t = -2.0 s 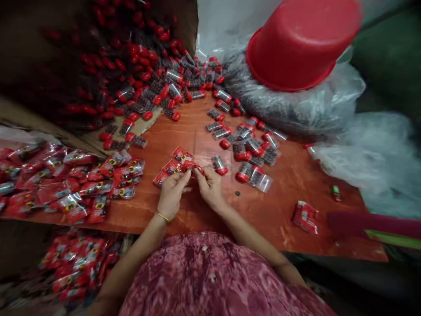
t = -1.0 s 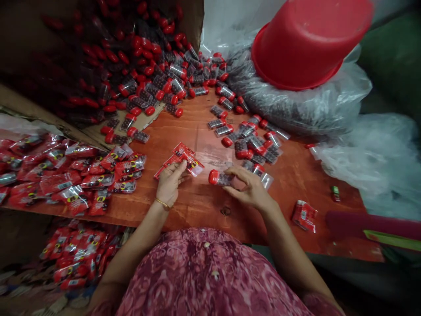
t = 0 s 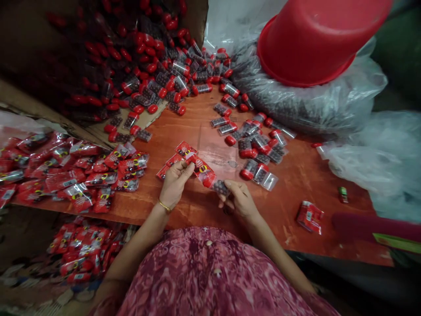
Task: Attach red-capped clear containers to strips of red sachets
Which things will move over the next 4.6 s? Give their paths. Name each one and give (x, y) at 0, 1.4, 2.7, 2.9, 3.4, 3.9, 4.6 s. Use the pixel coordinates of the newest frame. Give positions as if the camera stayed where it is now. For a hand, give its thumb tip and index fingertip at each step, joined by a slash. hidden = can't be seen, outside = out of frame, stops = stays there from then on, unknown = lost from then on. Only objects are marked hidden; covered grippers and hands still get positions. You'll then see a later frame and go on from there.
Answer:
red printed sachet: (201, 169) (197, 156) (203, 153) (206, 152) (204, 156) (199, 161) (198, 165)
red-capped clear container: (216, 185) (203, 173) (211, 169) (212, 168) (210, 170) (207, 170) (199, 169)
left hand: (196, 164)/(195, 168) (206, 164)/(203, 170) (209, 164)/(209, 178) (206, 161)/(209, 175) (211, 158)/(207, 170) (208, 162)/(207, 174) (202, 162)/(205, 170)
right hand: (224, 180)/(221, 198) (209, 176)/(204, 186) (221, 172)/(208, 184) (221, 171)/(209, 182) (220, 173)/(207, 180) (211, 175)/(206, 179) (216, 171)/(211, 176)

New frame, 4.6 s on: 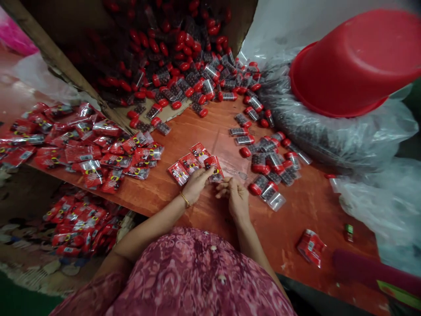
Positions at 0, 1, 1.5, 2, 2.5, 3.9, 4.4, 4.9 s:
red printed sachet: (213, 168) (213, 172) (211, 173) (193, 165) (188, 163) hidden hidden hidden
red-capped clear container: (214, 171) (214, 176) (212, 176) (193, 167) (187, 162) hidden hidden hidden
pile of filled red sachets: (89, 147) (89, 147) (89, 147) (89, 147) (89, 147) (80, 150) (73, 144) (66, 138)
left hand: (218, 165)/(218, 174) (218, 182)/(214, 177) (216, 181)/(213, 177) (196, 177)/(193, 166) (189, 172)/(183, 159) (156, 160)/(147, 143) unknown
right hand: (230, 177)/(221, 181) (218, 180)/(213, 184) (218, 181)/(210, 183) (218, 181)/(213, 178) (215, 181)/(212, 179) (215, 181)/(211, 180) (218, 179)/(212, 178) (259, 183)/(263, 177)

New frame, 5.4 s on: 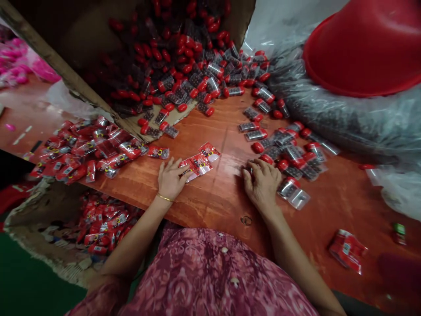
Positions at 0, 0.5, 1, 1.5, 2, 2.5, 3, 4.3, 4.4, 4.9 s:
red printed sachet: hidden (200, 163) (215, 160) (221, 166) (224, 164) (230, 172) (229, 160) (221, 157) (217, 157) (135, 171)
red-capped clear container: (250, 168) (254, 169) (254, 169) (256, 174) (260, 180) (245, 188) (241, 177) (225, 169) (221, 165) (136, 172)
red-capped clear container: hidden hidden (275, 155) (275, 155) (275, 155) (275, 155) (275, 155) (275, 155) (275, 155) (264, 157)
left hand: (190, 172)/(190, 166) (180, 158)/(180, 154) (210, 165)/(207, 165) (222, 159)/(216, 162) (223, 157)/(218, 163) (235, 168)/(230, 168) (240, 167)/(233, 166) (229, 165)/(230, 172) (227, 165)/(228, 171) (131, 172)/(149, 166)
right hand: (244, 170)/(247, 163) (216, 173)/(212, 168) (223, 164)/(221, 176) (246, 168)/(236, 159) (257, 187)/(254, 192) (245, 193)/(248, 201) (235, 179)/(231, 188) (223, 178)/(220, 182) (220, 176)/(217, 180) (257, 157)/(263, 151)

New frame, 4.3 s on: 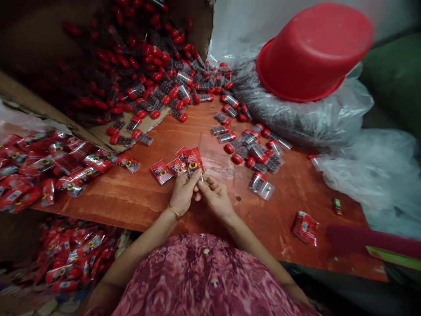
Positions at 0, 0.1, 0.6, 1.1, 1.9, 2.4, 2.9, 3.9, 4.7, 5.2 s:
red printed sachet: (193, 162) (190, 162) (105, 187) (95, 189) stops
red-capped clear container: (198, 174) (194, 170) (106, 187) (96, 189) stops
red printed sachet: hidden hidden (187, 158) (188, 157) (201, 153) (198, 165) (196, 163) (197, 172) (198, 171) (198, 166)
red-capped clear container: (240, 155) (240, 155) (235, 158) (234, 160) (233, 164) (233, 164) (224, 169) (214, 185) (213, 184) (215, 176)
left hand: (202, 169)/(205, 175) (200, 170)/(203, 175) (101, 188)/(122, 179) (192, 159)/(188, 153) (202, 158)/(201, 153) (202, 165)/(196, 174) (198, 162)/(193, 169) (195, 163)/(196, 168) (200, 168)/(199, 173) (209, 172)/(208, 176)
right hand: (198, 182)/(197, 186) (195, 180)/(194, 185) (229, 159)/(234, 152) (214, 169)/(219, 164) (208, 156)/(205, 163) (212, 170)/(205, 169) (225, 173)/(226, 165) (217, 186)/(215, 181) (216, 185)/(215, 180) (215, 179)/(214, 173)

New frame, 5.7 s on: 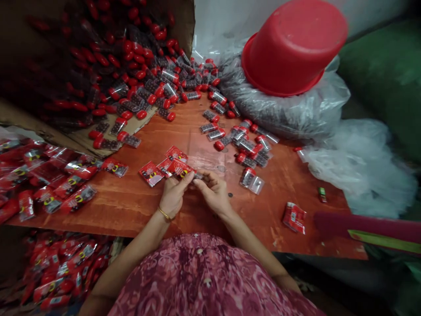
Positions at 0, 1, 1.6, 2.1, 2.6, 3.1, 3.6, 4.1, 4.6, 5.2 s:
red printed sachet: (181, 170) (93, 184) stops
red-capped clear container: (193, 176) (95, 184) stops
red printed sachet: hidden (175, 166) (181, 167) (179, 172) (184, 169) (186, 172) (186, 170) (186, 171) (186, 171) (189, 174)
red-capped clear container: (222, 143) (202, 169) (201, 165) (204, 168) (206, 185) stops
left hand: (196, 172)/(194, 172) (176, 168)/(176, 164) (181, 164)/(178, 154) (181, 168)/(180, 175) (185, 165)/(183, 173) (189, 168)/(188, 174) (185, 164)/(184, 172) (187, 166)/(186, 174) (187, 168)/(186, 179) (190, 170)/(190, 178)
right hand: (194, 182)/(195, 176) (204, 167)/(207, 160) (186, 166)/(187, 177) (201, 170)/(205, 164) (205, 189)/(203, 184) (200, 188)/(198, 183) (199, 190)/(199, 186) (199, 187)/(198, 184) (198, 191)/(198, 186) (202, 187)/(201, 183)

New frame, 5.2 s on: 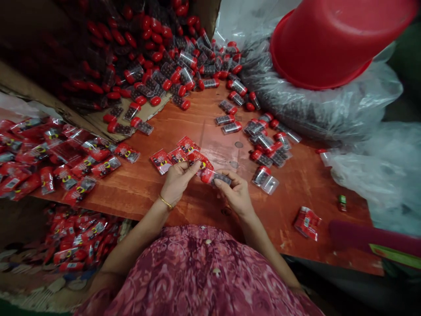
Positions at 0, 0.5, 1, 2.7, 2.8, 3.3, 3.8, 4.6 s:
red printed sachet: (202, 165) (199, 157) (198, 162) (200, 153) (202, 155) (186, 160) (81, 177) (72, 197)
red-capped clear container: (216, 178) (216, 173) (211, 172) (210, 166) (211, 165) (191, 166) (81, 180) (71, 200)
left hand: (204, 161)/(202, 170) (213, 169)/(208, 165) (212, 167)/(204, 165) unknown
right hand: (214, 180)/(212, 175) (212, 175)/(212, 174) (207, 176)/(208, 173) (206, 171)/(206, 173) (206, 172)/(207, 173) (189, 176)/(200, 180) (255, 171)/(265, 162) (216, 164)/(218, 156)

